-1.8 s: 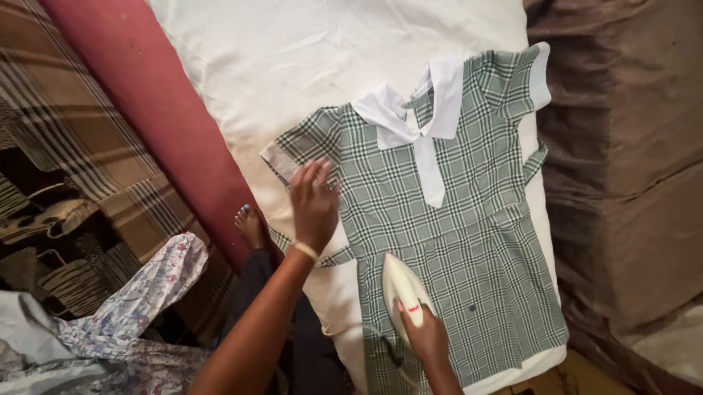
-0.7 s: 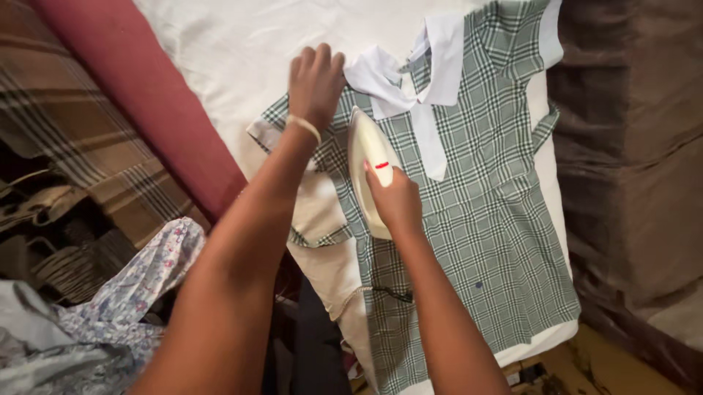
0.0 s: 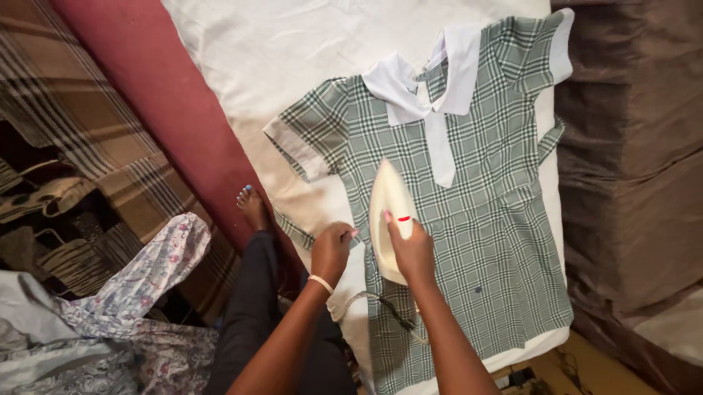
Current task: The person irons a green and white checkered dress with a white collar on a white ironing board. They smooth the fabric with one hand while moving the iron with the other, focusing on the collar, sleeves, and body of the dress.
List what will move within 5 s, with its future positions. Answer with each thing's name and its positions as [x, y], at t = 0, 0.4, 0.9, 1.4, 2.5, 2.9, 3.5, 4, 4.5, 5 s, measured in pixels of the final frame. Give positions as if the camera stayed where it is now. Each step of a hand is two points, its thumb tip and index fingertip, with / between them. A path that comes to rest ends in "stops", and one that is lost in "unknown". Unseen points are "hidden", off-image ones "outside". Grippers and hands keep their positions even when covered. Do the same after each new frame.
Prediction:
cream electric iron: [394, 217] [392, 239] [382, 223] [382, 227] [359, 148] [335, 137] [326, 133] [325, 137] [329, 145] [314, 129]
green checkered dress with white collar: [453, 208] [453, 208] [452, 205] [444, 206] [430, 193] stops
left hand: [353, 231]/[351, 232] [359, 179]/[349, 189] [337, 168]/[331, 167] [316, 155]/[303, 169] [278, 129]/[267, 142] [269, 130]/[250, 133] [305, 167]/[294, 177] [301, 154]/[302, 172] [270, 123]/[271, 127] [258, 130]/[256, 141]
right hand: [387, 217]/[397, 229] [382, 247]/[401, 238] [369, 233]/[386, 228] [371, 243]/[392, 225] [350, 149]/[375, 162] [323, 141]/[353, 149] [316, 142]/[341, 138] [313, 148]/[340, 141] [321, 162]/[339, 143] [305, 140]/[332, 137]

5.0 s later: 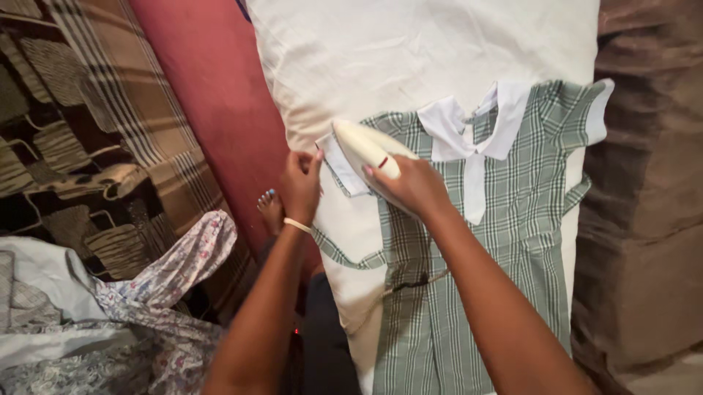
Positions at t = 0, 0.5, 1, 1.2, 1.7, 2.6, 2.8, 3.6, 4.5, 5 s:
cream electric iron: [376, 160] [388, 192] [381, 182] [435, 240] [467, 251] [490, 262] [503, 247] [484, 154] [507, 244] [552, 292]
green checkered dress with white collar: [475, 237] [474, 239] [473, 249] [473, 249] [482, 250] [476, 255] [476, 255] [476, 255] [481, 246] [458, 248]
left hand: [319, 152]/[313, 161] [325, 149]/[317, 154] [310, 122]/[307, 113] [376, 156]/[380, 129] [420, 159]/[411, 153] [422, 162]/[406, 176] [448, 138]/[446, 122] [414, 85]/[411, 89] [399, 118]/[394, 120] [386, 114]/[376, 118]
right hand: [369, 171]/[388, 169] [384, 213]/[394, 192] [354, 189]/[372, 190] [404, 242]/[417, 248] [423, 253]/[429, 265] [436, 261]/[438, 277] [447, 248]/[449, 266] [427, 167]/[435, 190] [425, 254]/[429, 262] [463, 277]/[459, 293]

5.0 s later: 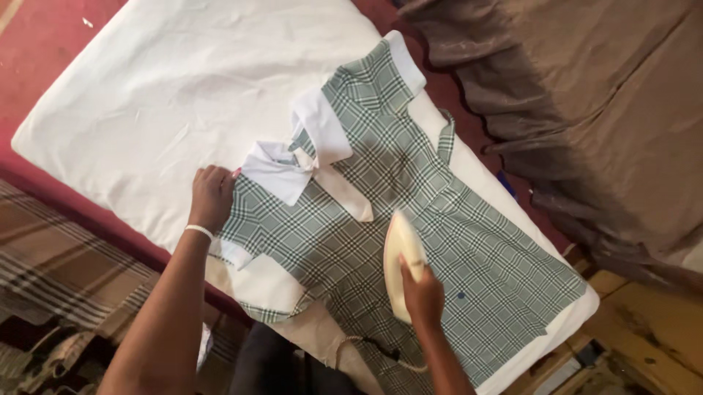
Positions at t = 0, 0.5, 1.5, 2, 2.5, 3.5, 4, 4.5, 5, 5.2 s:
cream electric iron: [404, 263] [407, 151] [392, 126] [442, 291] [462, 298] [462, 298] [462, 298] [465, 238] [368, 148] [375, 152]
green checkered dress with white collar: [384, 233] [392, 221] [388, 231] [382, 233] [367, 235] [379, 233] [397, 236] [387, 226] [387, 226] [377, 243]
left hand: [235, 173]/[232, 182] [342, 95]/[306, 78] [329, 104]/[319, 111] [278, 116]/[257, 99] [228, 223]/[176, 211] [214, 221]/[204, 228] [240, 215]/[215, 199] [376, 294]/[386, 263] [315, 111]/[297, 113] [348, 97]/[329, 106]
right hand: [399, 258]/[412, 271] [395, 160]/[415, 171] [382, 154]/[397, 160] [425, 306]/[429, 320] outside outside [465, 338]/[471, 350] [463, 245]/[464, 264] [362, 165]/[386, 164] [369, 163]/[390, 167]

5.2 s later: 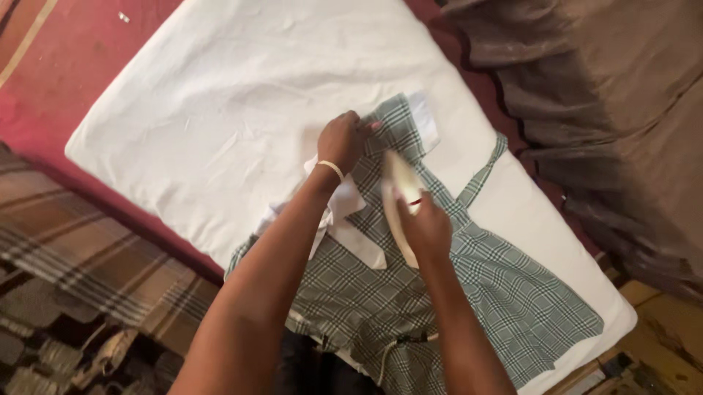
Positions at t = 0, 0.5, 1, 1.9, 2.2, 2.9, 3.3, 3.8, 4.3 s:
cream electric iron: [405, 204] [412, 212] [419, 177] [388, 180] [368, 137] [356, 172] [361, 152] stops
green checkered dress with white collar: [400, 274] [401, 279] [402, 278] [398, 280] [398, 282] [384, 281] [393, 288] stops
left hand: [377, 124]/[357, 131] [396, 105]/[388, 99] [391, 100]/[382, 98] [341, 171]/[334, 176] [339, 167]/[334, 173] [340, 167]/[338, 172] [391, 322]/[378, 293] [444, 381]/[434, 373] [427, 340]/[416, 335]
right hand: [396, 196]/[417, 197] [404, 204]/[425, 214] [408, 166]/[423, 184] [389, 181]/[415, 173] [370, 132]/[397, 137] [368, 173]/[395, 164] [371, 142]/[398, 153] [368, 146]/[399, 140] [373, 137]/[404, 144]

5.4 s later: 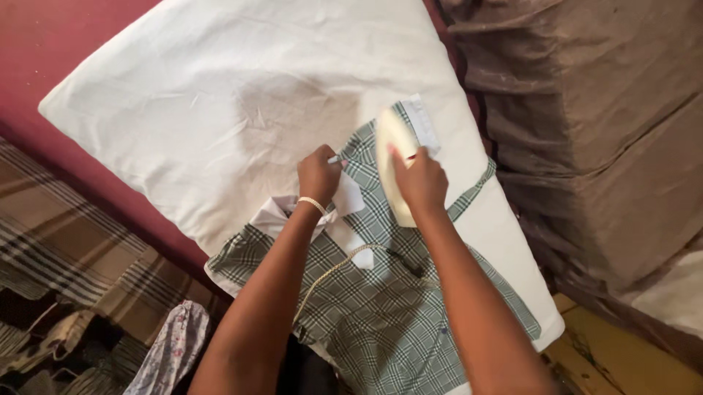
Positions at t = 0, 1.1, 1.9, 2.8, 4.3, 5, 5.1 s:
cream electric iron: [398, 165] [413, 197] [389, 190] [390, 182] [405, 174] [400, 178] [394, 176]
green checkered dress with white collar: [384, 280] [389, 283] [391, 280] [399, 283] [391, 293] stops
left hand: [347, 162]/[333, 161] [378, 133]/[370, 131] [349, 159]/[342, 164] [394, 101]/[384, 108] [341, 156]/[333, 157] [355, 141]/[348, 146] [352, 144]/[345, 144]
right hand: [390, 152]/[415, 162] [405, 186]/[430, 188] [381, 181]/[404, 178] [384, 166]/[401, 182] [399, 150]/[418, 165] [390, 172]/[415, 166] [385, 169]/[411, 162]

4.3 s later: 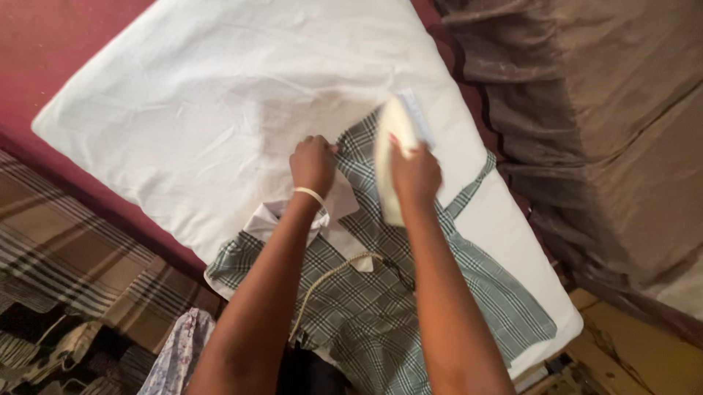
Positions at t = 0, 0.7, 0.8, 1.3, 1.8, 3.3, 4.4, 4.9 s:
cream electric iron: [398, 159] [393, 163] [387, 162] [387, 179] [393, 194] [387, 180] [440, 328] [433, 327]
left hand: [333, 144]/[326, 145] [347, 128]/[341, 134] [343, 131]/[337, 131] [318, 158]/[301, 127] [315, 151]/[299, 118] [307, 145]/[291, 111] [403, 206]/[410, 181] [385, 218]/[390, 191]
right hand: [391, 135]/[411, 149] [382, 158]/[408, 151] [377, 155]/[403, 147] [377, 169]/[405, 165] [383, 187]/[405, 189] [381, 174]/[399, 182] [448, 315]/[448, 329] [433, 318]/[433, 334]

